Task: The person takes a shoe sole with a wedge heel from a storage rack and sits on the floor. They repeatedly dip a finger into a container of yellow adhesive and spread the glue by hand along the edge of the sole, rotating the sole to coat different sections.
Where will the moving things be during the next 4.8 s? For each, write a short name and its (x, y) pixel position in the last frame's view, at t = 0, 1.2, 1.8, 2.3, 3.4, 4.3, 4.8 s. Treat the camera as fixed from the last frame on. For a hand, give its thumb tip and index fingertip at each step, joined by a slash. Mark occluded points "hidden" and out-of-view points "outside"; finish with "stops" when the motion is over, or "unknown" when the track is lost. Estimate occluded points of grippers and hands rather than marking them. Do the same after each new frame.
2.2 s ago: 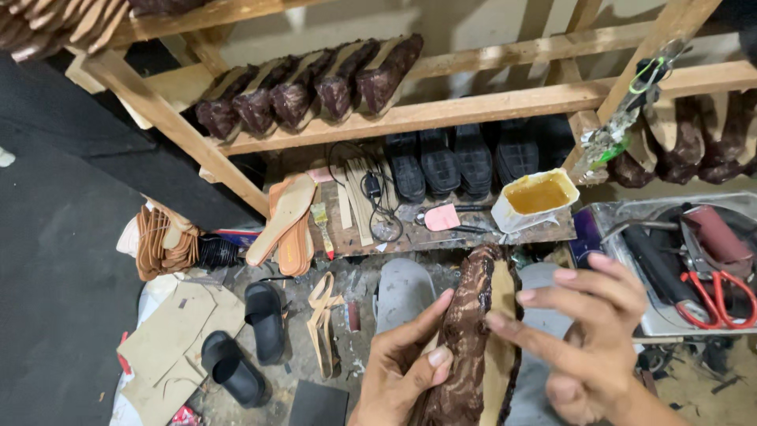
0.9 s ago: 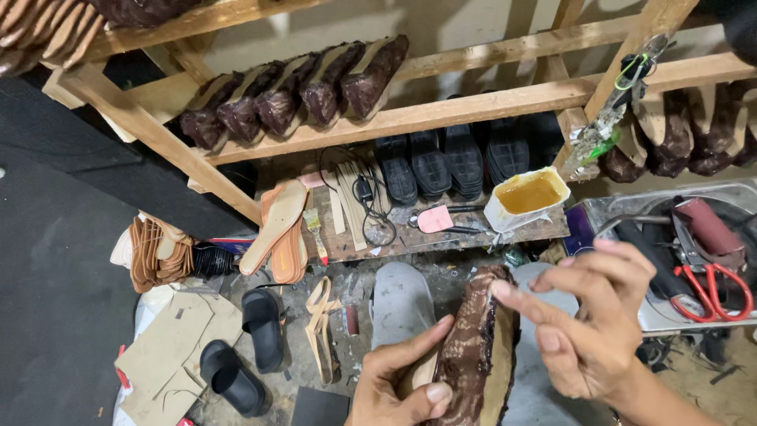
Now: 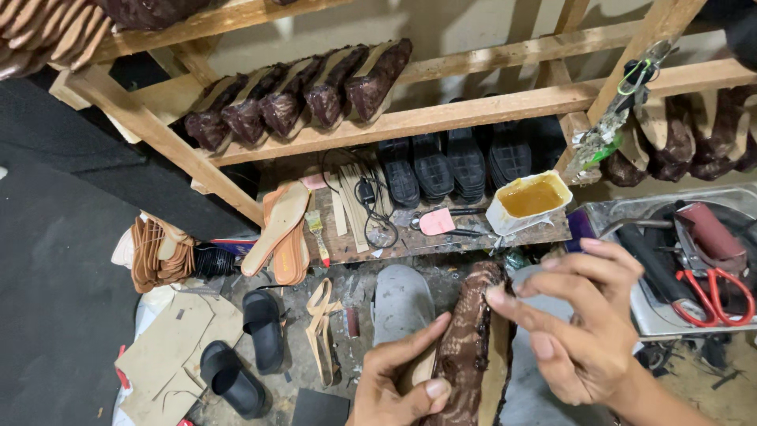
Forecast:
brown lace shoe on a last: (471, 350) (468, 362) (424, 323) (432, 317) (421, 323) (454, 334) (441, 343)
left hand: (443, 386)/(444, 326) (436, 380)/(440, 321) (384, 312)/(417, 288) (406, 308)/(402, 275) (391, 326)/(390, 280) (421, 332)/(425, 283) (412, 355)/(415, 296)
right hand: (532, 332)/(500, 289) (520, 376)/(486, 328) (568, 174)/(550, 163) (546, 202)/(526, 193) (461, 329)/(425, 282) (507, 373)/(470, 327) (486, 363)/(452, 322)

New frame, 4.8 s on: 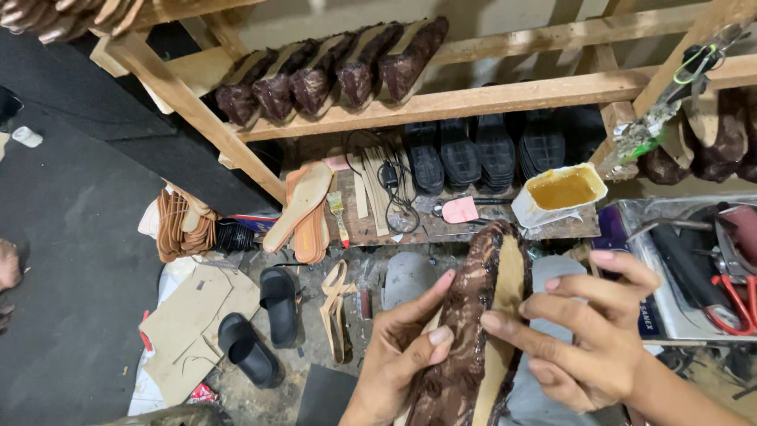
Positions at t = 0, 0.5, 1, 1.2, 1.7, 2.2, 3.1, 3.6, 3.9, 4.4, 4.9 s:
brown lace shoe on a last: (475, 329) (478, 343) (462, 315) (454, 308) (464, 291) (477, 298) (476, 312) (474, 312) (474, 311) (471, 313) (471, 320)
left hand: (446, 338)/(450, 280) (446, 356)/(451, 293) (410, 317)/(441, 285) (402, 301)/(424, 285) (436, 280)/(433, 245) (448, 302)/(445, 248) (440, 314)/(444, 256) (445, 315)/(442, 254) (441, 314)/(439, 253) (441, 318)/(441, 258) (438, 324)/(444, 263)
right hand: (528, 351)/(494, 307) (542, 346)/(502, 304) (593, 188)/(562, 179) (577, 197)/(553, 170) (576, 207)/(554, 194) (550, 359)/(498, 300) (527, 397)/(489, 334) (524, 391)/(491, 344) (525, 380)/(492, 332) (525, 374)/(492, 327) (530, 356)/(494, 310)

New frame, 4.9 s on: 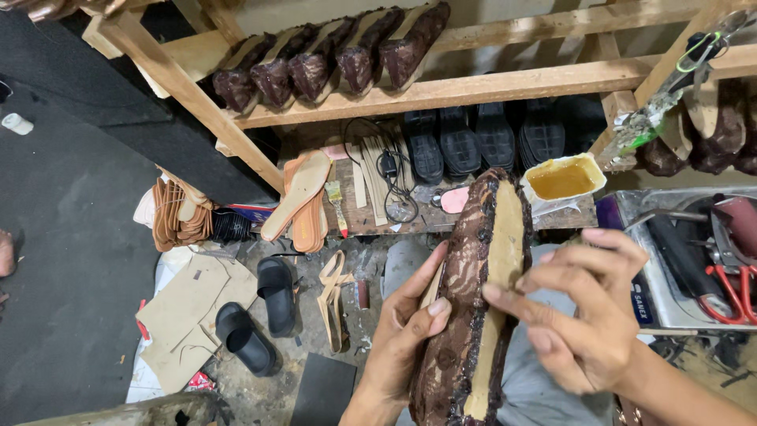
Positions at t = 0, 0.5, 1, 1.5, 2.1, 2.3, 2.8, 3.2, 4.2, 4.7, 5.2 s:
brown lace shoe on a last: (475, 302) (477, 306) (481, 311) (484, 311) (472, 275) (453, 270) (458, 251) (482, 249) (480, 268) (495, 300) (485, 319)
left hand: (443, 305)/(448, 247) (442, 316)/(454, 262) (451, 340)/(456, 271) (448, 340)/(454, 270) (457, 309)/(432, 254) (452, 312)/(419, 261) (459, 287)/(436, 249) (489, 296)/(465, 255) (485, 312)/(461, 276) (474, 332)/(458, 292) (460, 354)/(448, 319)
right hand: (535, 335)/(500, 291) (544, 305)/(507, 267) (558, 288)/(521, 252) (585, 244)/(549, 213) (546, 208)/(555, 167) (590, 178)/(568, 151) (580, 187)/(562, 185) (542, 322)/(499, 256) (545, 350)/(501, 307) (637, 301)/(627, 260) (561, 313)/(535, 281)

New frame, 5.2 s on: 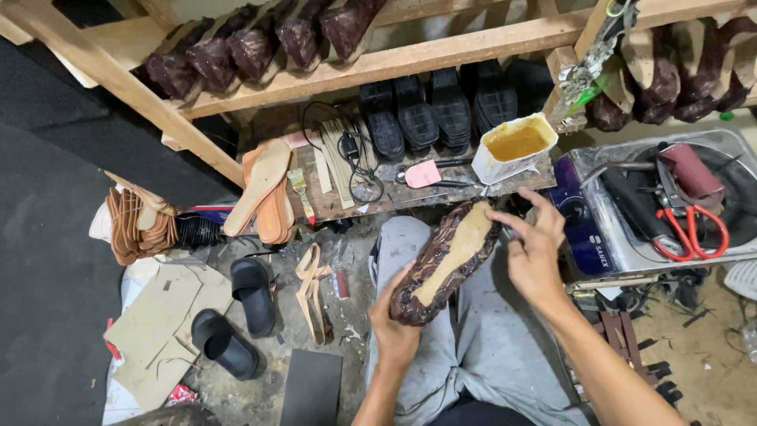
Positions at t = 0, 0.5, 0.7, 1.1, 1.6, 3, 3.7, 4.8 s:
brown lace shoe on a last: (447, 262) (446, 262) (448, 263) (443, 263) (444, 262) (436, 24) outside outside
left hand: (426, 299)/(411, 266) (419, 301)/(405, 269) (413, 302)/(404, 270) (413, 302)/(403, 271) (421, 300)/(406, 265) (455, 13)/outside outside (391, 296)/(357, 260)
right hand: (518, 245)/(490, 216) (482, 288)/(448, 265) (460, 317)/(427, 300) (510, 252)/(471, 230) (510, 242)/(476, 224) (565, 173)/(609, 134) (564, 166)/(604, 128) (545, 194)/(585, 153)

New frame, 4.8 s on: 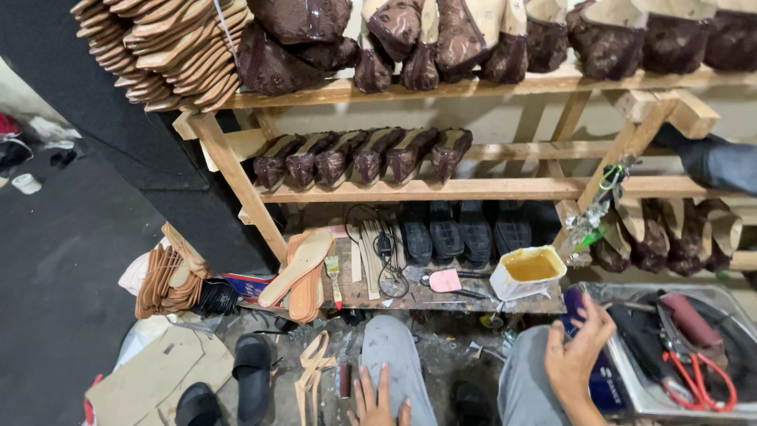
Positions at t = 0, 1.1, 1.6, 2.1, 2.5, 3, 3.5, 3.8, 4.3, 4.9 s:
brown lace shoe on a last: (396, 24) (396, 24) (396, 24) (399, 8) (397, 5) outside (463, 362) (457, 342) (451, 341) (455, 324)
left hand: (410, 397)/(383, 355) (399, 388)/(371, 351) (399, 225)/(386, 193) (415, 55)/outside (420, 38)/outside (386, 21)/outside (420, 312)/(419, 296) (410, 292)/(406, 269) (411, 306)/(461, 300) (419, 287)/(452, 276)
right hand: (558, 323)/(589, 294) (518, 365)/(550, 335) (528, 303)/(556, 273) (506, 282)/(530, 242) (526, 294)/(542, 259) (524, 303)/(544, 270) (539, 362)/(562, 263) (481, 392)/(527, 294) (519, 327)/(557, 279) (515, 325)/(536, 282)

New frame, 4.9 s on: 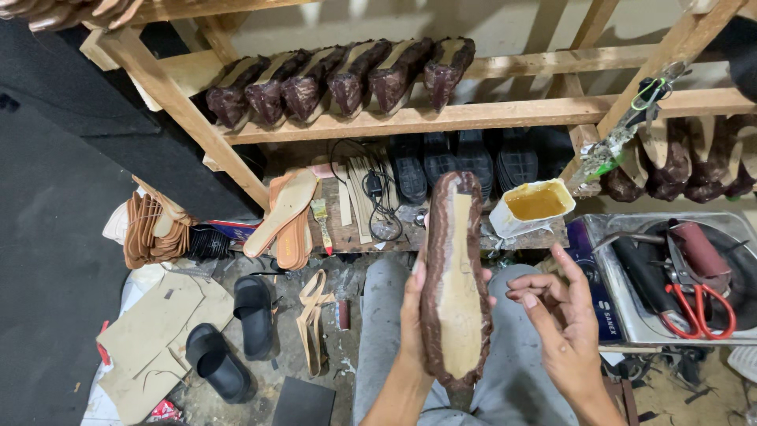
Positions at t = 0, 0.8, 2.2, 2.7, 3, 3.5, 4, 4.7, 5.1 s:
brown lace shoe on a last: (455, 282) (460, 269) (437, 296) (437, 291) (451, 294) (472, 302) (471, 309) (482, 317) (485, 318)
left hand: (414, 263)/(454, 242) (464, 280)/(424, 236) (405, 264)/(427, 240) (407, 254)/(422, 232) (420, 261)/(434, 233) (448, 282)/(453, 239) (448, 302)/(451, 250) (457, 310)/(465, 253) (458, 314)/(469, 256)
right hand: (527, 299)/(555, 246) (482, 340)/(532, 249) (558, 214)/(540, 184) (556, 208)/(544, 200) (558, 212)/(550, 197) (542, 325)/(510, 237) (538, 370)/(498, 277) (545, 373)/(507, 294) (532, 387)/(498, 309)

